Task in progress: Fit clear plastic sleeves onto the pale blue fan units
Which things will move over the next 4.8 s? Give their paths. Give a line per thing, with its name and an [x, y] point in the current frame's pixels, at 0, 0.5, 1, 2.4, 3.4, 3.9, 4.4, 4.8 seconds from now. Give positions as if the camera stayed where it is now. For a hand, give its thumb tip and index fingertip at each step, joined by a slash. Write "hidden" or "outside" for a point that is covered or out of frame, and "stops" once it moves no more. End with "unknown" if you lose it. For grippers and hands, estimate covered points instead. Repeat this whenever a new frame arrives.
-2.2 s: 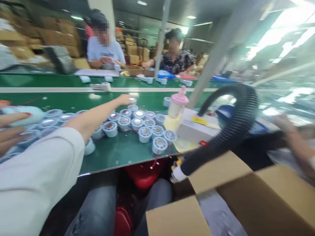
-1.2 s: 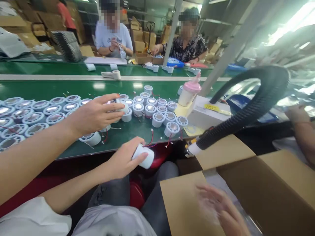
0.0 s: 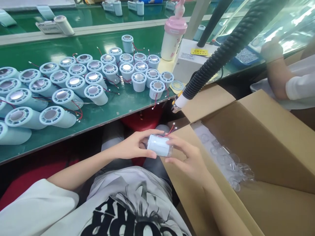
pale blue fan unit: [158, 145] [158, 150] [159, 151] [163, 141] [129, 75] [113, 43] stops
pale blue fan unit: [57, 117] [57, 117] [57, 117] [57, 117] [57, 117] [49, 120] [101, 141] [137, 155]
clear plastic sleeve: [161, 146] [161, 151] [161, 152] [164, 141] [130, 76] [114, 45] stops
clear plastic sleeve: hidden hidden hidden hidden hidden hidden [146, 144] [153, 149]
left hand: [158, 157]/[164, 133] [154, 166]/[167, 138] [152, 167]/[166, 138] [156, 151]/[170, 126] unknown
right hand: [165, 158]/[165, 143] [167, 161]/[167, 143] [170, 146]/[166, 145] [170, 150]/[167, 131] unknown

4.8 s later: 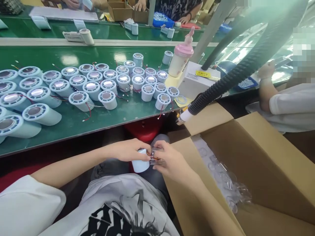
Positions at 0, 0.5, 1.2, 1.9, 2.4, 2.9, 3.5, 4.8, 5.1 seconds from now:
pale blue fan unit: [141, 161] [153, 153] [156, 155] [157, 161] [158, 162] [158, 161] [160, 160] [113, 60] [140, 53]
clear plastic sleeve: [156, 157] [156, 154] [159, 156] [160, 161] [160, 163] [160, 162] [161, 160] [113, 61] [140, 55]
left hand: [152, 159]/[151, 159] [152, 166]/[159, 145] [153, 171]/[164, 143] [148, 176]/[164, 147] [148, 176]/[164, 149] [149, 175]/[164, 152] [150, 176]/[166, 145] [120, 70]/[107, 72] [115, 103]/[101, 99]
right hand: [155, 164]/[153, 160] [162, 151]/[165, 160] [163, 168]/[164, 153] [168, 159]/[165, 154] [170, 149]/[161, 159] [167, 148]/[155, 169] [165, 173]/[165, 149] unknown

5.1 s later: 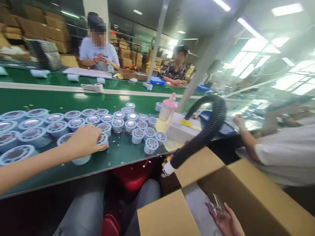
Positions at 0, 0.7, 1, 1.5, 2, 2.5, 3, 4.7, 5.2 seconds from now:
pale blue fan unit: [102, 140] [130, 225] [134, 218] [137, 224] [142, 223] [143, 233] [148, 214] hidden [136, 218]
clear plastic sleeve: [218, 207] [150, 207] [149, 227] [142, 227] [145, 224] [148, 234] [157, 219] hidden hidden
left hand: [107, 147]/[95, 144] [147, 196]/[137, 222] [142, 221]/[146, 209] outside/[149, 211] outside/[150, 202] outside/[155, 212] [138, 235]/[154, 195] unknown
right hand: [228, 203]/[218, 208] [150, 227]/[143, 200] outside [152, 225]/outside outside/[150, 213] outside/[155, 218] [155, 235]/[159, 211] [224, 223]/[226, 223] outside

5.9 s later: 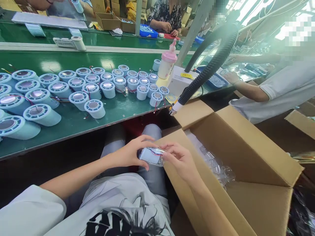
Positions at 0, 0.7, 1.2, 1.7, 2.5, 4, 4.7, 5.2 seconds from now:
pale blue fan unit: [151, 156] [154, 154] [151, 150] [151, 150] [154, 146] hidden [120, 60] [120, 60]
pale blue fan unit: [94, 108] [94, 108] [94, 108] [94, 108] [94, 108] hidden [95, 112] [138, 143]
clear plastic sleeve: [154, 157] [157, 155] [153, 151] [154, 151] [156, 147] hidden [120, 61] [120, 61]
left hand: [150, 171]/[159, 149] [151, 166]/[161, 140] [144, 161]/[154, 136] [145, 161]/[154, 137] [151, 154]/[156, 134] unknown
right hand: [162, 152]/[165, 161] [160, 166]/[161, 149] [157, 157]/[156, 142] [159, 145]/[157, 143] [167, 135]/[155, 139] unknown

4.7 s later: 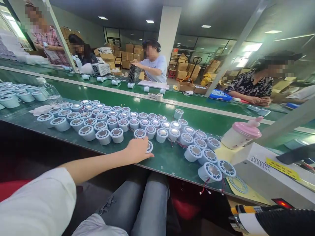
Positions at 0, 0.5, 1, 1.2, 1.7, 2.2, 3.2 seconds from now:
pale blue fan unit: [147, 147] [171, 221] [188, 230] [192, 233] [192, 235] outside outside
clear plastic sleeve: hidden [211, 235] outside outside outside outside outside
left hand: [153, 157]/[145, 145] [184, 203]/[180, 219] outside/[197, 224] outside/[198, 222] outside/[202, 220] outside/[203, 226] outside/[200, 224]

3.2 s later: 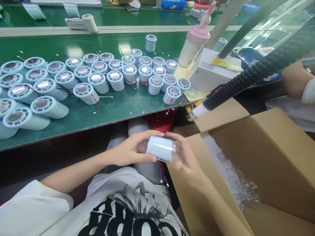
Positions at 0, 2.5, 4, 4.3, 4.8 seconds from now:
pale blue fan unit: [160, 149] [146, 46] stops
pale blue fan unit: [86, 93] [118, 120] [148, 144] [153, 149] [155, 147]
clear plastic sleeve: [163, 149] [133, 31] stops
clear plastic sleeve: hidden [192, 141] [155, 146] [157, 151] [157, 148]
left hand: [158, 161]/[165, 137] [113, 101]/[121, 114] [154, 153]/[155, 137] [153, 164]/[161, 141] [153, 156]/[160, 136]
right hand: [175, 158]/[164, 143] [202, 139]/[195, 136] [156, 154]/[158, 155] [166, 145]/[167, 156] [163, 160]/[161, 148]

